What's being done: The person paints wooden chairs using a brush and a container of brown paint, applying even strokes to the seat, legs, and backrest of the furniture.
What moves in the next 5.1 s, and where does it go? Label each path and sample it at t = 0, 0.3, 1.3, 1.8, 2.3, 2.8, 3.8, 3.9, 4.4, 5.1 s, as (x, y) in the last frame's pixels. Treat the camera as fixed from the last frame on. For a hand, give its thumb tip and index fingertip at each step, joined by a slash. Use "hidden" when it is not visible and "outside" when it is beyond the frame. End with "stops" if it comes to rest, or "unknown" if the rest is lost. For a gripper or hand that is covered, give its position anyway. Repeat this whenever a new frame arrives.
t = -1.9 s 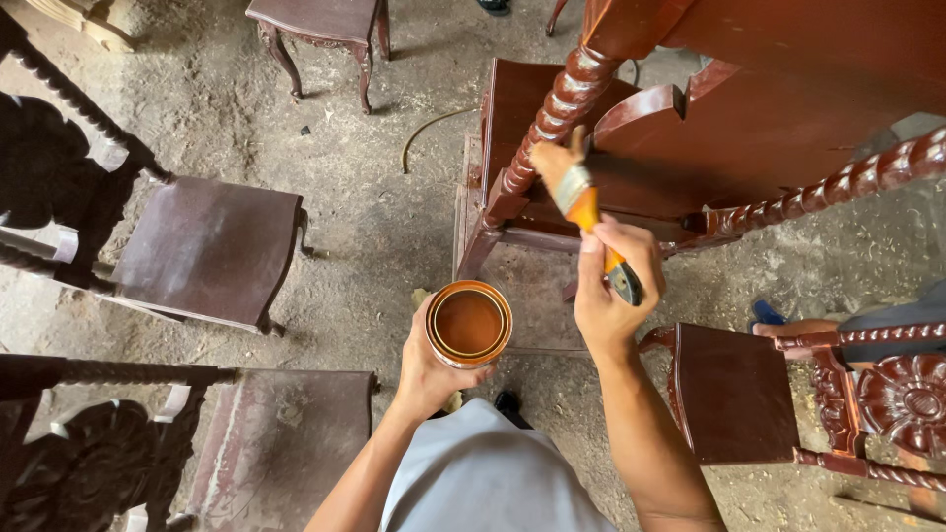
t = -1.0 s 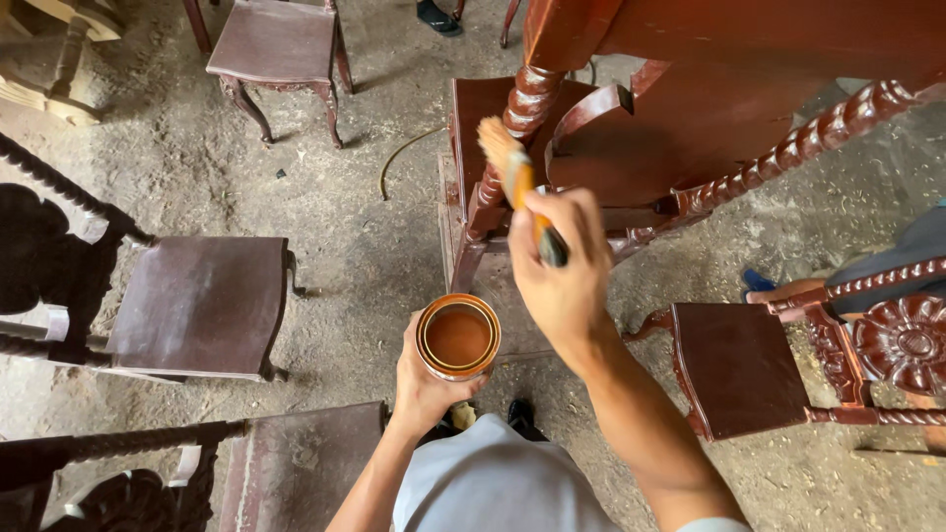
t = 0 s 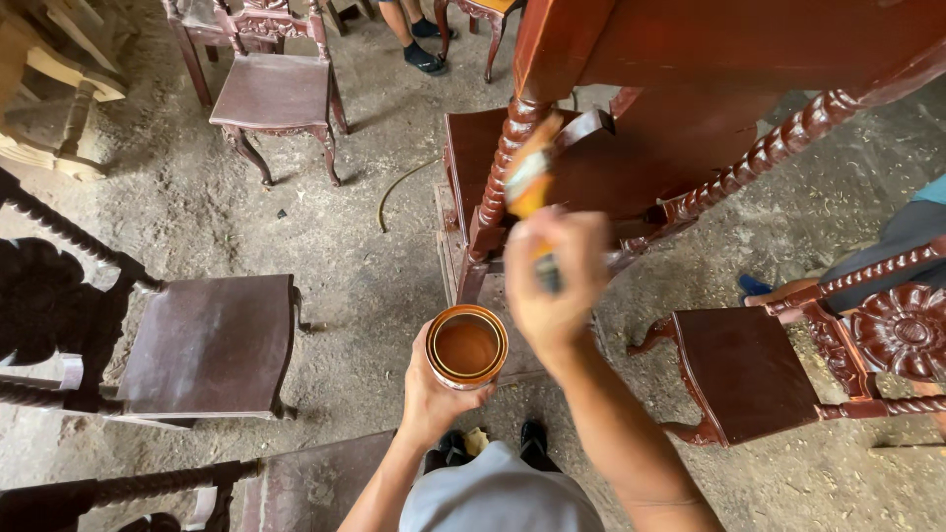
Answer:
open can of brown paint: (467, 346) (473, 341) (478, 345) (491, 347) (522, 350) (536, 340) (548, 337) (556, 337) (579, 323) (597, 316)
paintbrush with orange and black handle: (532, 199) (507, 204) (647, 176) (733, 259) (773, 201) (772, 148) (784, 204) (782, 189) (818, 210) (719, 191)
left hand: (494, 385)/(445, 317) (499, 382)/(450, 312) (502, 386)/(458, 314) (516, 385)/(475, 318) (542, 391)/(504, 318) (559, 384)/(520, 312) (570, 380)/(532, 307) (575, 379)/(543, 305) (603, 368)/(564, 295) (624, 353)/(576, 290)
right hand: (551, 220)/(564, 221) (520, 224)/(536, 222) (623, 210)/(647, 196) (737, 278)/(757, 270) (742, 236)/(755, 223) (756, 194)/(757, 164) (769, 235)/(791, 229) (760, 215)/(786, 206) (813, 225)/(828, 216) (711, 224)/(724, 211)

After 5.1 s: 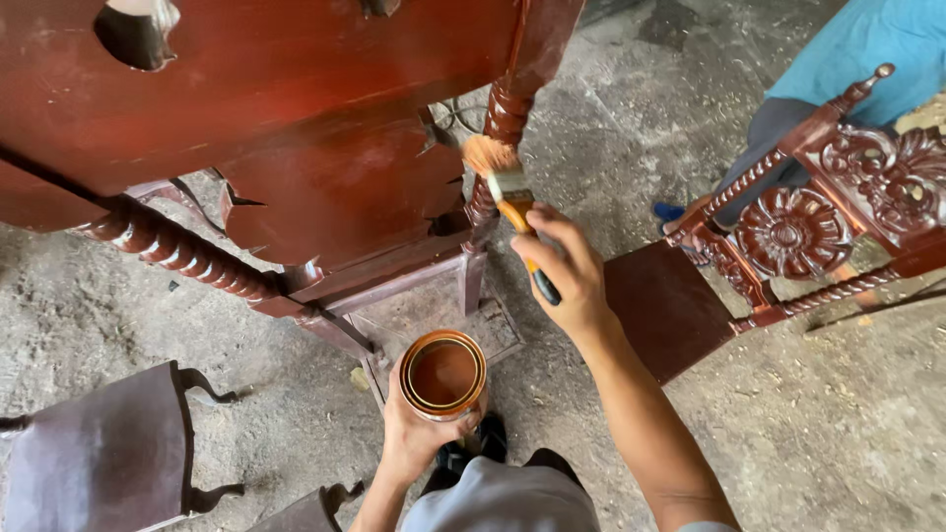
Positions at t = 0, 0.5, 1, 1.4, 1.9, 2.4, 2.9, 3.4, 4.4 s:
open can of brown paint: (443, 375) (443, 365) (479, 352) (490, 357) (474, 367) (471, 381) stops
paintbrush with orange and black handle: (516, 216) (593, 232) (557, 213) (567, 190) (543, 232) (552, 231) (548, 260) (558, 266) (505, 253)
left hand: (474, 413)/(420, 349) (475, 407)/(424, 342) (516, 383)/(448, 330) (539, 382)/(461, 338) (520, 394)/(449, 348) (510, 413)/(442, 358) (519, 413)/(449, 354) (518, 406)/(446, 353) (518, 415)/(446, 365)
right hand: (523, 250)/(521, 242) (575, 283)/(582, 255) (565, 232)/(563, 222) (578, 211)/(580, 202) (547, 262)/(557, 249) (555, 254)/(554, 247) (550, 285)/(556, 279) (566, 291)/(570, 285) (516, 282)/(512, 278)

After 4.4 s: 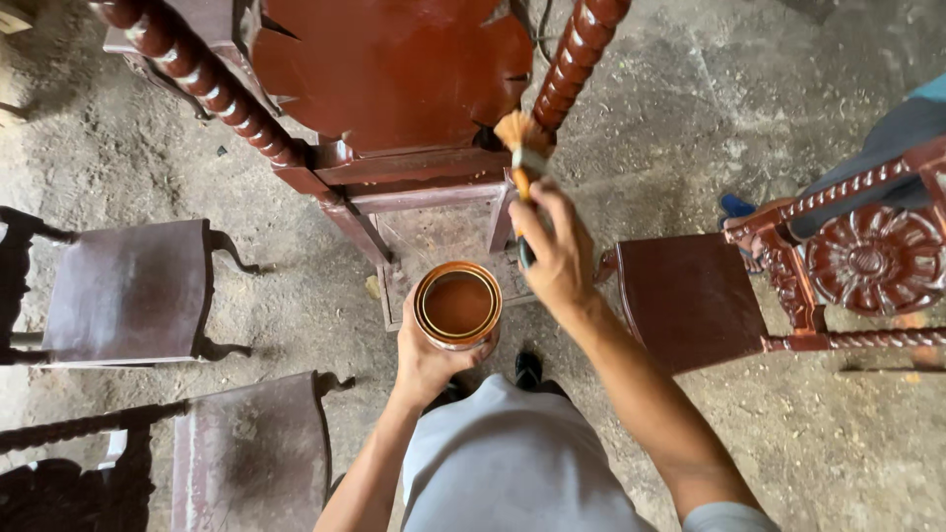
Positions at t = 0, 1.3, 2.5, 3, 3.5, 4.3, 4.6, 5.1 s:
open can of brown paint: (458, 304) (427, 313) (434, 314) (441, 320) (439, 315) (437, 305) (437, 307) (429, 319)
paintbrush with orange and black handle: (522, 183) (546, 211) (601, 190) (544, 171) (547, 156) (592, 114) (594, 38) (558, 109)
left hand: (489, 345)/(434, 280) (464, 347)/(405, 289) (471, 351)/(405, 292) (476, 355)/(415, 293) (469, 356)/(407, 286) (469, 345)/(415, 278) (471, 347)/(416, 278) (460, 360)/(403, 291)
right hand: (525, 217)/(522, 210) (539, 240)/(542, 231) (613, 198)/(616, 190) (569, 173)/(569, 168) (574, 152)/(567, 147) (622, 90)/(612, 87) (645, 16)/(629, 14) (584, 132)/(592, 117)

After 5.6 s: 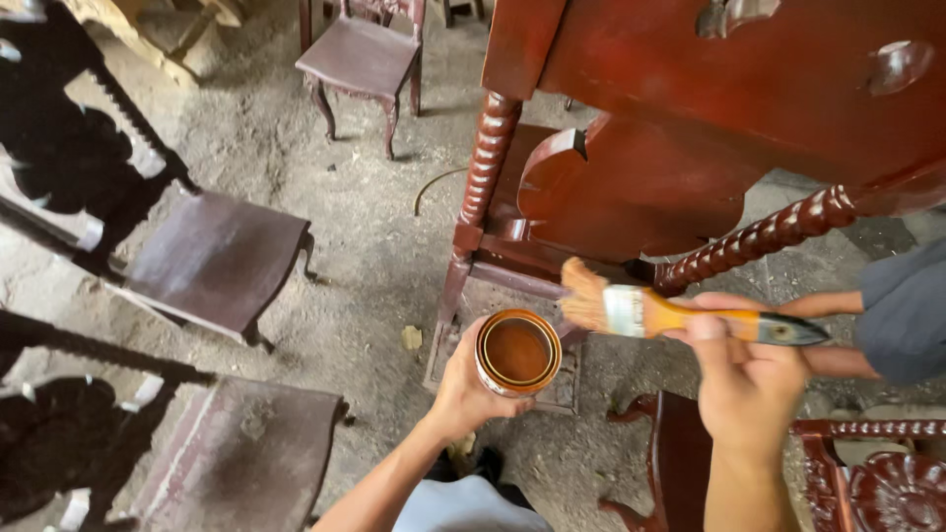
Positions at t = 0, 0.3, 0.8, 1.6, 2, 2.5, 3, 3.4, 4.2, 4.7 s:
open can of brown paint: (517, 352) (485, 303) (452, 298) (436, 307) (435, 306) (441, 309) (454, 317) (474, 335) (500, 348) (487, 338)
paintbrush with orange and black handle: (673, 316) (514, 243) (538, 157) (493, 226) (499, 211) (515, 236) (557, 320) (477, 302) (514, 310) (548, 326)
left hand: (529, 403)/(498, 317) (497, 352)/(479, 267) (443, 344)/(453, 259) (432, 348)/(444, 267) (430, 346)/(443, 274) (433, 348)/(445, 279) (439, 359)/(449, 278) (461, 379)/(464, 292) (499, 393)/(481, 306) (501, 380)/(466, 302)
right hand: (704, 322)/(704, 301) (501, 295)/(499, 262) (485, 193)/(501, 164) (460, 253)/(466, 230) (466, 241)/(470, 220) (490, 248)/(491, 242) (570, 322)/(579, 314) (481, 298)/(490, 291) (506, 307)/(514, 303) (567, 296)/(564, 303)

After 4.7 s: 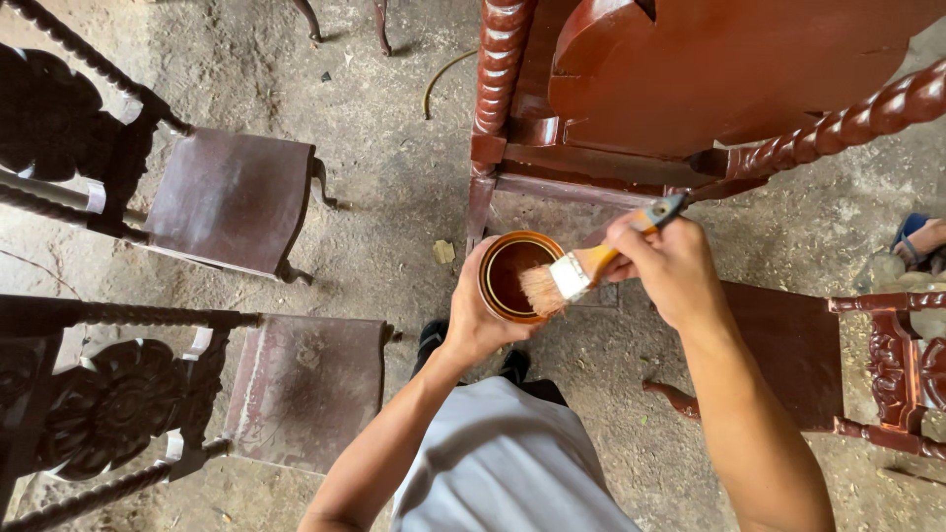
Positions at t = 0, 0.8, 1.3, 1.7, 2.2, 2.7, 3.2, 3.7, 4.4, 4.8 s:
open can of brown paint: (523, 276) (501, 322) (456, 306) (446, 282) (467, 319) (461, 333) (452, 340) (449, 343) (447, 341) (461, 341)
paintbrush with orange and black handle: (594, 262) (627, 331) (565, 342) (553, 297) (522, 220) (504, 236) (497, 236) (476, 258) (494, 238) (536, 240)
left hand: (543, 319)/(497, 239) (524, 357)/(478, 287) (475, 342)/(428, 273) (471, 313)/(416, 253) (489, 345)/(436, 295) (486, 360)/(433, 309) (478, 360)/(419, 320) (472, 371)/(415, 322) (473, 369)/(412, 321) (486, 367)/(431, 317)
right hand: (616, 227)/(611, 232) (649, 317)/(643, 314) (588, 352)/(585, 338) (565, 316)/(570, 299) (529, 246)/(525, 233) (508, 259)/(506, 248) (501, 261)/(500, 256) (482, 274)/(477, 265) (498, 255)/(495, 249) (538, 259)/(543, 252)

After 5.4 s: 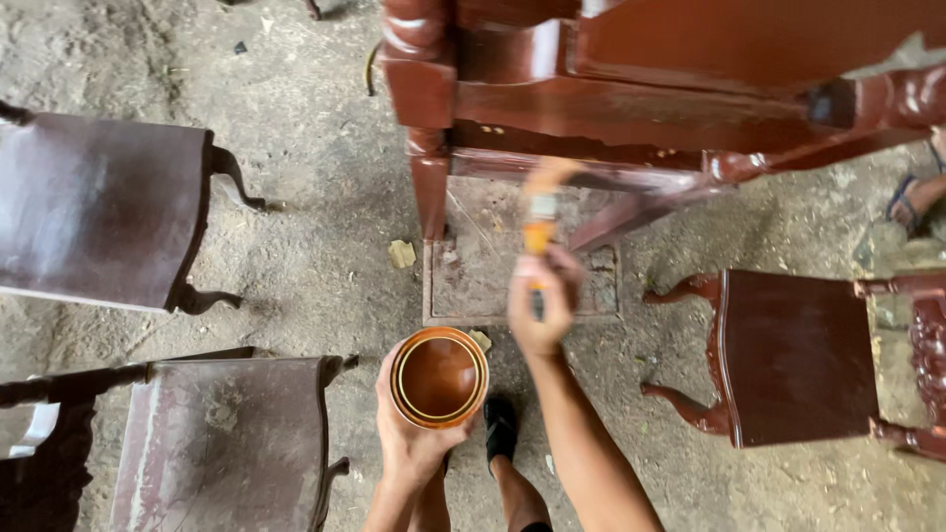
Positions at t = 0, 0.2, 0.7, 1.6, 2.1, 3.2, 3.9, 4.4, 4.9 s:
open can of brown paint: (439, 378) (438, 379) (438, 380) (411, 382) (401, 386) (411, 380) (435, 372) (430, 371) (425, 370)
paintbrush with orange and black handle: (540, 236) (507, 221) (637, 231) (481, 219) (477, 229) (613, 242) (606, 246) (615, 227) (621, 231)
left hand: (476, 404)/(401, 345) (472, 411)/(401, 349) (476, 417)/(402, 347) (444, 420)/(374, 347) (436, 420)/(369, 345) (442, 425)/(383, 338) (458, 413)/(405, 329) (447, 415)/(399, 327) (444, 412)/(394, 322)
right hand: (522, 268)/(528, 265) (502, 255)/(501, 251) (612, 254)/(619, 252) (484, 252)/(485, 249) (470, 261)/(470, 253) (596, 261)/(596, 255) (583, 265)/(587, 256) (590, 248)/(597, 240) (604, 246)/(613, 237)

